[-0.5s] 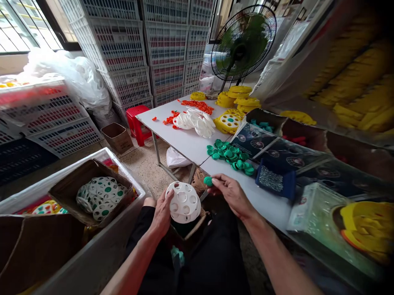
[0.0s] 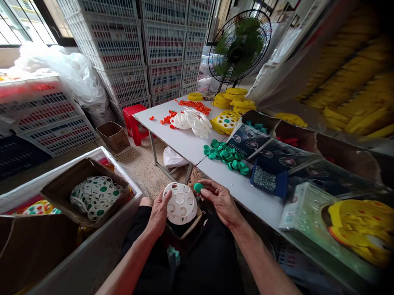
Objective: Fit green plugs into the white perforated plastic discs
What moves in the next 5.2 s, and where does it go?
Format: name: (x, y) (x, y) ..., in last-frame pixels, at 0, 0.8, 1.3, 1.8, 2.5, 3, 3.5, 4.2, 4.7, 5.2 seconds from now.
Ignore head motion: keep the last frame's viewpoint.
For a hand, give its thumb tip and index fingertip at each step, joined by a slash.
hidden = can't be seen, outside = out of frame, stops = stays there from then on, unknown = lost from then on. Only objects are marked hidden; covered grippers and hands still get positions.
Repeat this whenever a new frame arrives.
white perforated plastic disc: (180, 202) (178, 202) (177, 203) (180, 204) (184, 206) (184, 206) (181, 207) (93, 212) hidden hidden
white perforated plastic disc: hidden hidden hidden hidden hidden hidden hidden (164, 211) (174, 201) (174, 210)
green plastic plug: (198, 188) (186, 198) (181, 200) (182, 202) (183, 204) (183, 206) (183, 206) (93, 213) hidden hidden
left hand: (172, 190)/(174, 185) (172, 192)/(175, 186) (173, 194)/(177, 188) (174, 196)/(179, 190) (176, 196)/(180, 193) (178, 198)/(181, 192) (178, 198)/(182, 194) (160, 199)/(160, 192) (166, 191)/(168, 185) (176, 196)/(178, 194)
right hand: (201, 189)/(199, 183) (188, 197)/(189, 194) (182, 200)/(184, 198) (182, 201)/(188, 199) (183, 203)/(189, 192) (184, 204)/(193, 196) (180, 208)/(185, 197) (152, 178)/(151, 172) (214, 175)/(211, 173) (217, 160)/(216, 154)

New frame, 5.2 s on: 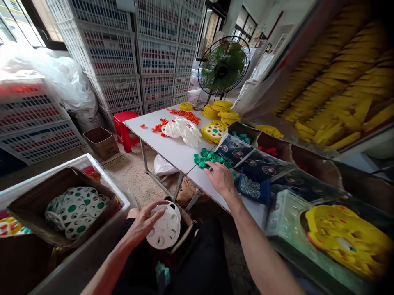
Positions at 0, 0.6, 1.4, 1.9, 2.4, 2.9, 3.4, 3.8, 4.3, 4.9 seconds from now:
white perforated plastic disc: (163, 225) (161, 227) (159, 231) (157, 233) (158, 232) (163, 215) (164, 217) (164, 219) (165, 221) (165, 229)
green plastic plug: hidden hidden (187, 197) (176, 218) (176, 223) (176, 219) (177, 220) (177, 220) (176, 221) (166, 230)
right hand: (206, 170)/(205, 164) (204, 168)/(204, 165) (183, 201)/(184, 193) (174, 225)/(174, 214) (175, 225)/(175, 216) (175, 223)/(175, 215) (177, 220)/(175, 216) (177, 220)/(175, 216) (176, 221)/(173, 216) (167, 229)/(162, 230)

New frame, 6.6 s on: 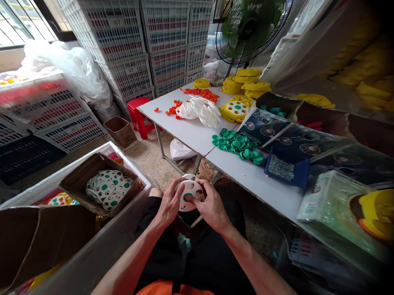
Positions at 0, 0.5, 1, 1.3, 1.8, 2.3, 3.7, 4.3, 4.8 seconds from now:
white perforated plastic disc: (188, 196) (189, 194) (131, 183) hidden hidden hidden hidden hidden hidden
white perforated plastic disc: hidden hidden hidden (170, 196) (179, 192) (182, 192) stops
green plastic plug: (188, 197) (189, 194) (131, 182) hidden hidden hidden hidden hidden hidden
left hand: (185, 184)/(188, 183) (174, 176)/(183, 178) unknown
right hand: (187, 194)/(193, 184) (190, 191)/(194, 182) (137, 179)/(144, 169) (162, 173)/(160, 169) (190, 190)/(189, 184) (191, 188)/(190, 180) (191, 186)/(192, 175) unknown

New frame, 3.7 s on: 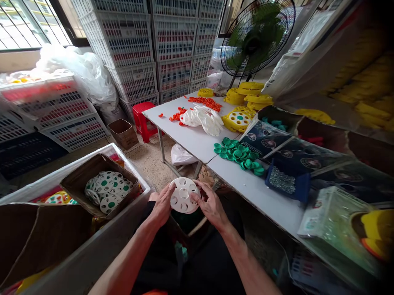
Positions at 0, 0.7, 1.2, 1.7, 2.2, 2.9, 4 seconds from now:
green plastic plug: hidden hidden hidden hidden (255, 165) (242, 162) (196, 198)
left hand: (175, 184)/(180, 183) (176, 187)/(178, 180) (177, 184)/(177, 178) (180, 185)/(180, 179) (181, 185)/(181, 181) (185, 183)/(185, 178) (187, 189)/(189, 180)

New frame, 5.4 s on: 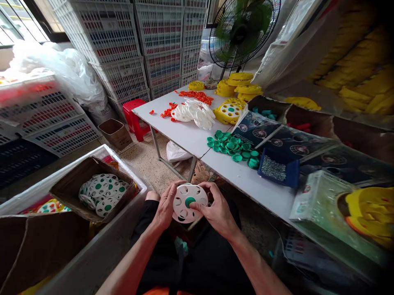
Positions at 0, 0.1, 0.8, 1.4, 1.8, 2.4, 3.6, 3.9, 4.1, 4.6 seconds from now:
white perforated plastic disc: (190, 202) (189, 204) (193, 219) (190, 212) (163, 202) (91, 191) hidden hidden hidden hidden
white perforated plastic disc: hidden hidden hidden hidden (171, 225) (165, 205) (186, 204) (188, 207) (190, 203) (183, 195)
green plastic plug: (190, 202) (189, 204) (192, 219) (190, 213) (162, 199) (91, 191) hidden hidden hidden hidden
left hand: (175, 185)/(185, 184) (176, 186)/(185, 184) (180, 198)/(189, 198) (178, 196)/(182, 194) (161, 202)/(166, 200) (155, 195)/(159, 193) (178, 197)/(180, 183) (178, 219)/(181, 187) (178, 218)/(180, 186) (176, 206)/(175, 181)
right hand: (190, 202)/(197, 189) (190, 204)/(197, 190) (193, 218)/(196, 202) (189, 212)/(195, 197) (159, 196)/(167, 182) (187, 180)/(186, 178) (191, 193)/(188, 188) (197, 194)/(193, 189) (202, 189)/(199, 184) (193, 195)/(193, 190)

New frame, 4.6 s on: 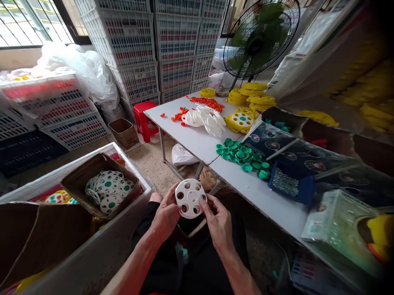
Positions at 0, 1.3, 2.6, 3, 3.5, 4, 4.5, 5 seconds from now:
white perforated plastic disc: (190, 198) (191, 196) (192, 194) (192, 195) (192, 196) (193, 199) (197, 202) (197, 204)
green plastic plug: hidden (246, 165) (220, 185) (223, 190) (221, 192) (210, 202) (201, 207) (200, 206)
left hand: (183, 209)/(183, 184) (187, 194)/(186, 187) (187, 191)/(184, 179) (187, 192)/(184, 180) (187, 194)/(184, 181) (189, 196)/(186, 183) (194, 203)/(193, 187) (194, 205)/(195, 189)
right hand: (200, 199)/(200, 194) (253, 169)/(242, 163) (225, 185)/(221, 186) (226, 188)/(224, 192) (224, 191)/(220, 192) (208, 204)/(207, 200) (203, 207)/(197, 204) (203, 206)/(199, 206)

